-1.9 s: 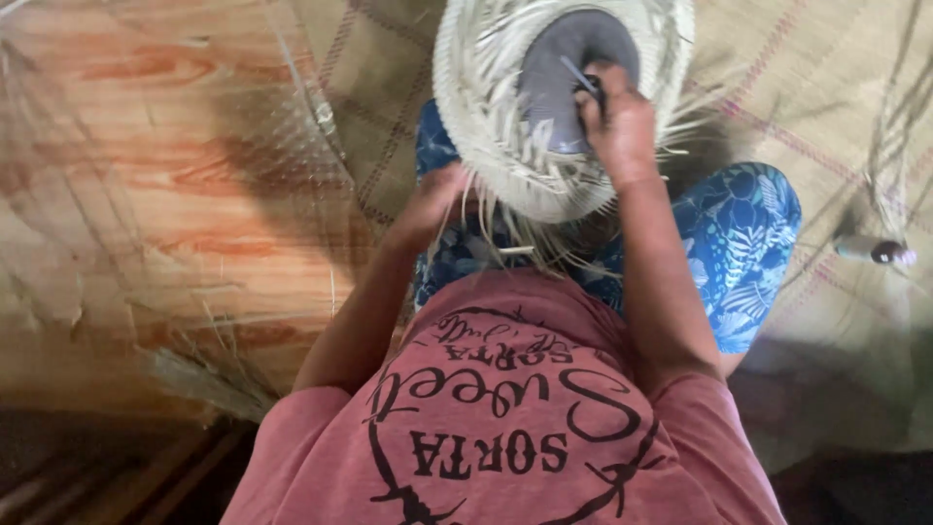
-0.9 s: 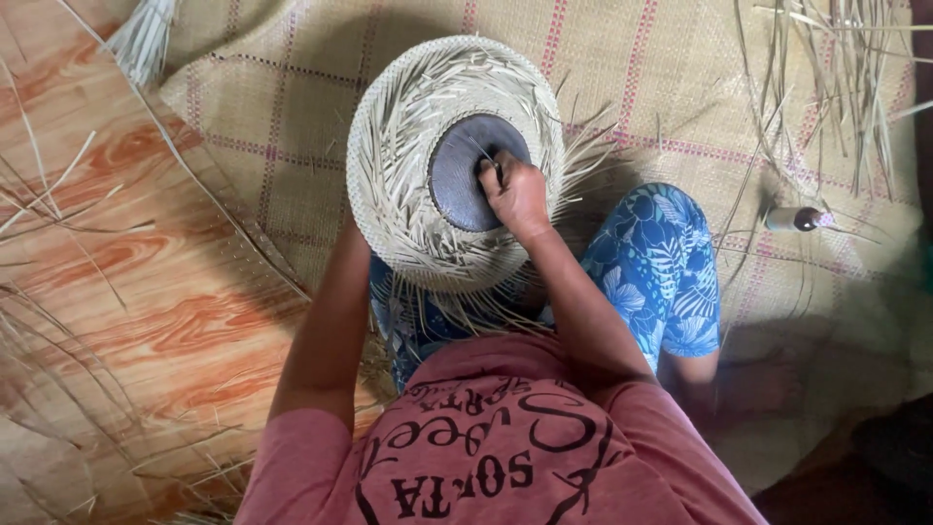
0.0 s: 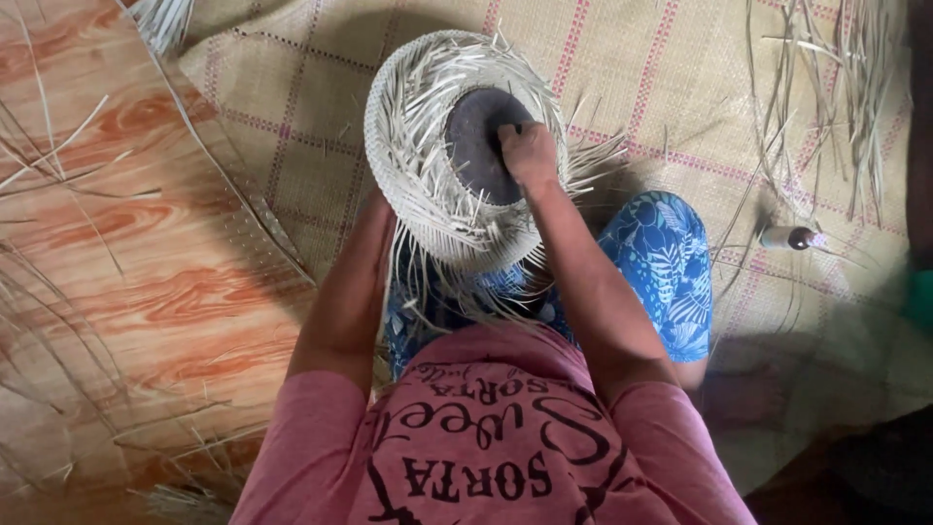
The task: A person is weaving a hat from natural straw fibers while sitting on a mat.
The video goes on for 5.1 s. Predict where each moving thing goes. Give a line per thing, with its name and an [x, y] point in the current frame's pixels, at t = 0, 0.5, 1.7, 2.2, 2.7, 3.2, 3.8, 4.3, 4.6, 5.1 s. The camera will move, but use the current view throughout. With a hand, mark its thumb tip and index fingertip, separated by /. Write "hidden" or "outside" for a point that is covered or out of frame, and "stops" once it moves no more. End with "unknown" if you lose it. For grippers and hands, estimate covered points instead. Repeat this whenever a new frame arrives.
woven straw hat on wooden block: [466, 149] [454, 152] [449, 158] [448, 161] [449, 161] stops
left hand: [411, 110]/[407, 108] [371, 175]/[384, 183] [390, 211]/[388, 221] [384, 218]/[385, 216] [382, 225]/[388, 220] [378, 227]/[388, 221] [378, 227]/[390, 222] [388, 238]/[400, 242] [359, 220]/[373, 208] [374, 233]/[375, 228]
right hand: [502, 133]/[505, 152] [532, 148]/[527, 143] [436, 239]/[431, 231] [431, 239]/[426, 230] [426, 237]/[424, 234] [431, 238]/[429, 235] [427, 236]/[431, 233] [416, 228]/[414, 224] stops

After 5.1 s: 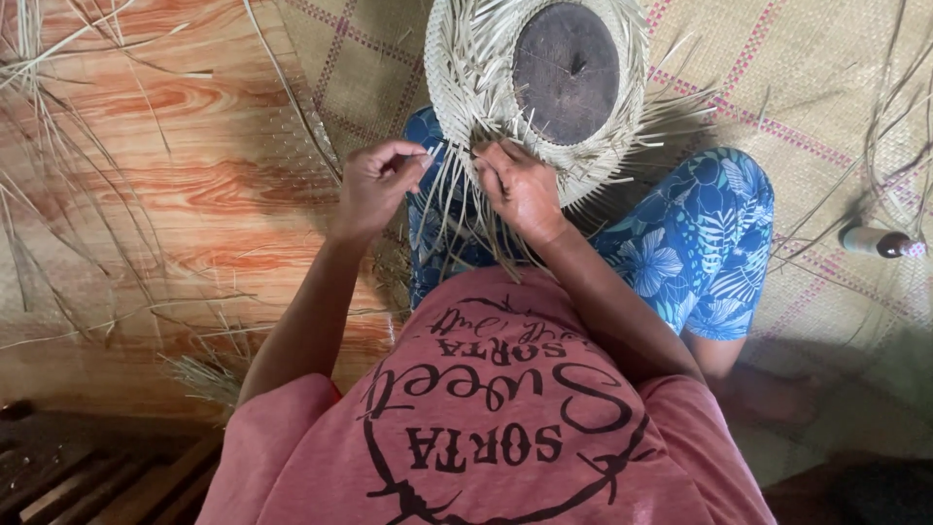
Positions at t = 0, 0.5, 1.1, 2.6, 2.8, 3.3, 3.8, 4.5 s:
thin dark weaving tool: [480, 157] [481, 162] [483, 161] [584, 215] [539, 197] [487, 171] stops
left hand: [428, 162]/[430, 156] [438, 152]/[437, 142] [441, 152]/[438, 142] [437, 143]/[439, 148] [436, 147]/[439, 151] [435, 147]/[439, 165] [451, 156]/[447, 168] [435, 158]/[444, 153]
right hand: [480, 163]/[475, 155] [481, 162]/[472, 155] [482, 165]/[474, 157] [570, 210]/[565, 203] [528, 193]/[523, 187] [500, 191]/[502, 184] [492, 185]/[493, 183] [489, 183]/[485, 175]

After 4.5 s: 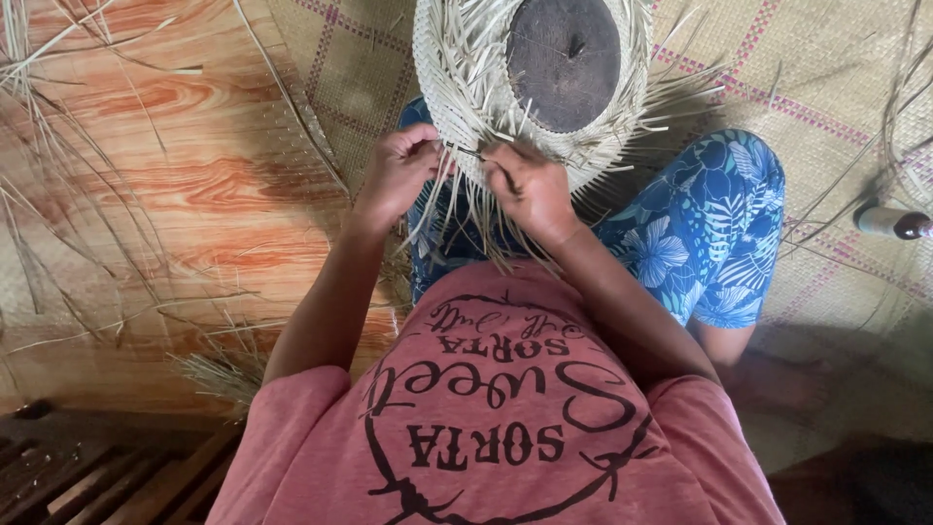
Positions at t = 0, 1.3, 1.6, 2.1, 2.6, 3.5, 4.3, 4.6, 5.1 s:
thin dark weaving tool: [481, 156] [482, 152] [486, 157] [487, 158] [487, 155] [502, 161] [589, 191] [501, 170] [482, 162]
left hand: [434, 146]/[443, 140] [447, 146]/[450, 142] [443, 152]/[443, 147] [439, 148]/[438, 139] [438, 145]/[434, 134] [437, 136]/[432, 139] [437, 138]/[438, 143] [452, 156]/[449, 161] [447, 149]/[445, 158]
right hand: [491, 170]/[487, 162] [483, 159]/[484, 152] [485, 159]/[484, 152] [486, 160]/[481, 152] [488, 159]/[480, 151] [516, 179]/[513, 172] [573, 190]/[567, 184] [514, 184]/[509, 178] [504, 180]/[503, 174]

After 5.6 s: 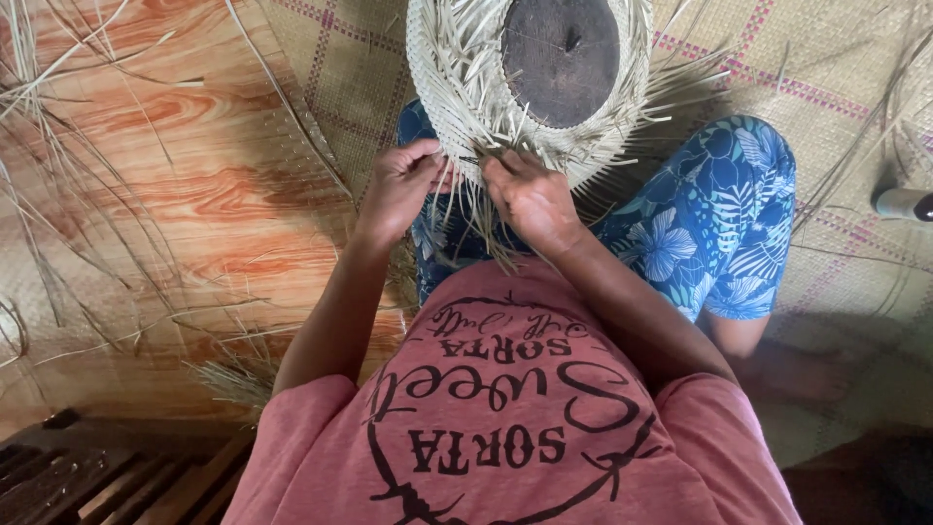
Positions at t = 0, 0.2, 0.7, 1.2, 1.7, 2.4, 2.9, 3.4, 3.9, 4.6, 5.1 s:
thin dark weaving tool: [475, 162] [483, 166] [489, 169] [489, 162] [485, 166] [487, 165] [483, 161] [483, 162] [484, 161] [484, 160] [556, 176]
left hand: [450, 148]/[447, 159] [450, 145]/[447, 157] [446, 148]/[441, 164] [443, 145]/[442, 158] [445, 148]/[440, 166] [440, 155]/[447, 158] [418, 156]/[431, 145] [432, 166]/[429, 159] [439, 160]/[434, 149] [445, 142]/[439, 149] [441, 139]/[433, 147]
right hand: [502, 181]/[503, 177] [503, 181]/[503, 176] [493, 176]/[492, 170] [510, 177]/[513, 176] [500, 178]/[502, 176] [488, 168]/[485, 160] [485, 166]/[485, 159] [485, 168]/[485, 159] [485, 167]/[482, 158] [500, 177]/[500, 171] [564, 188]/[570, 193]

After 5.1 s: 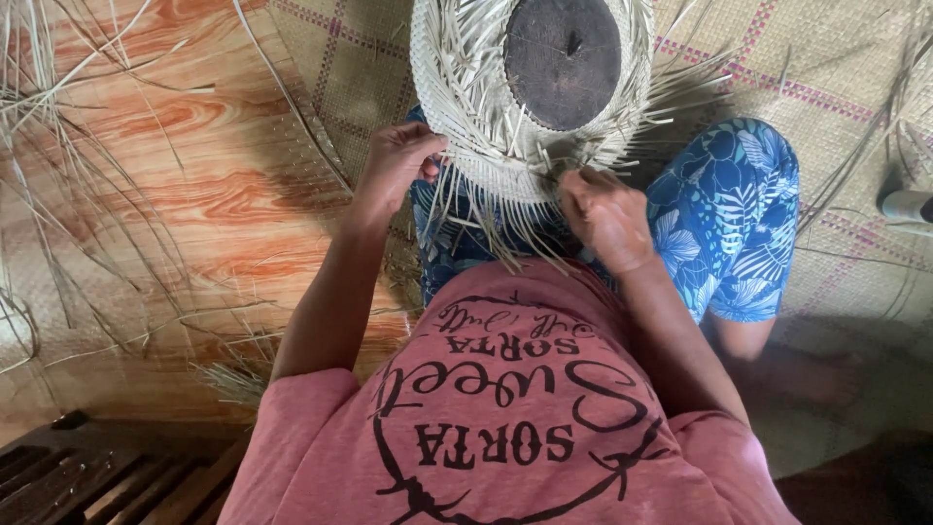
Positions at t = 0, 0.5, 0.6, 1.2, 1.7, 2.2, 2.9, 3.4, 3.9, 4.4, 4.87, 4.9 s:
thin dark weaving tool: [557, 178] [614, 190] [568, 188] [490, 173] [488, 173] [486, 170] [488, 170] [490, 169] [489, 167] [489, 167] [481, 167] [481, 167]
left hand: [443, 141]/[435, 149] [446, 145]/[447, 157] [448, 147]/[451, 161] [454, 165]/[455, 165] [452, 159]/[452, 171] [447, 167]/[449, 159] [431, 177]/[441, 179] [451, 175]/[452, 168] [445, 170]/[443, 159] [446, 166]/[441, 156] [455, 151]/[448, 163] [454, 151]/[446, 162]
right hand: [565, 190]/[571, 195] [593, 194]/[591, 185] [560, 193]/[553, 185] [516, 189]/[514, 182] [507, 184]/[507, 181] [506, 185]/[507, 182] [489, 174]/[493, 169] [492, 171]/[491, 163] [493, 173]/[490, 168] [493, 172]/[488, 167] [496, 180]/[499, 172] [499, 180]/[501, 172]

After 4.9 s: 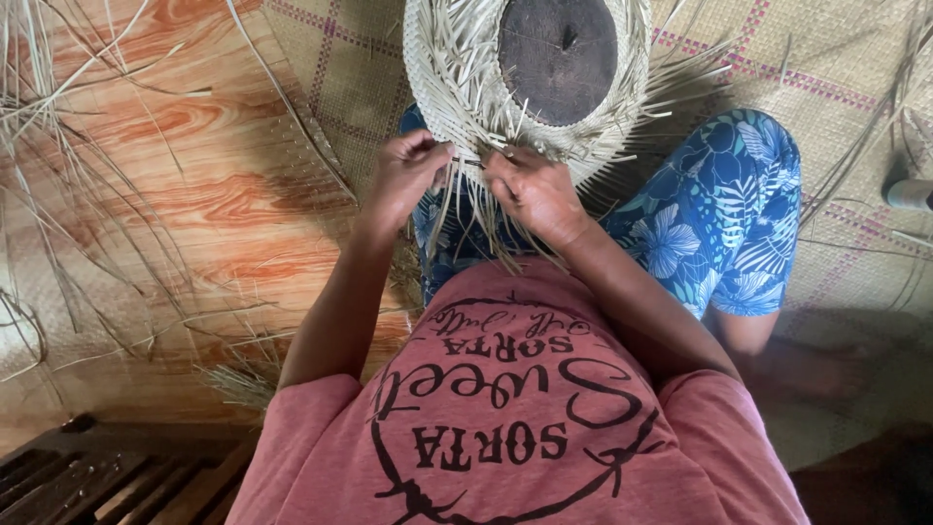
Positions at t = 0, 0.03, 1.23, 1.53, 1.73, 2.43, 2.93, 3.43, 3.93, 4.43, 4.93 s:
woven straw hat on wooden block: [526, 70] [526, 70] [527, 75] [527, 78] [528, 80] [530, 77] [530, 80] [529, 87] stops
thin dark weaving tool: [478, 163] [478, 163] [501, 177] [498, 177] [494, 176] [487, 170] [499, 172] stops
left hand: [451, 148]/[444, 160] [450, 148]/[443, 159] [455, 165]/[454, 171] [454, 163]/[455, 169] [454, 164]/[456, 171] [449, 166]/[453, 162] [452, 169]/[454, 169] [440, 174]/[449, 174] [441, 170]/[444, 161] [450, 165]/[447, 157] [456, 160]/[444, 154]
right hand: [493, 176]/[496, 168] [496, 177]/[499, 168] [525, 187]/[520, 184] [519, 185]/[515, 182] [517, 190]/[512, 185] [511, 184]/[505, 176] [499, 174]/[504, 171] [492, 172]/[496, 166] [488, 170]/[490, 161] [491, 168]/[490, 160] [496, 171]/[492, 165]

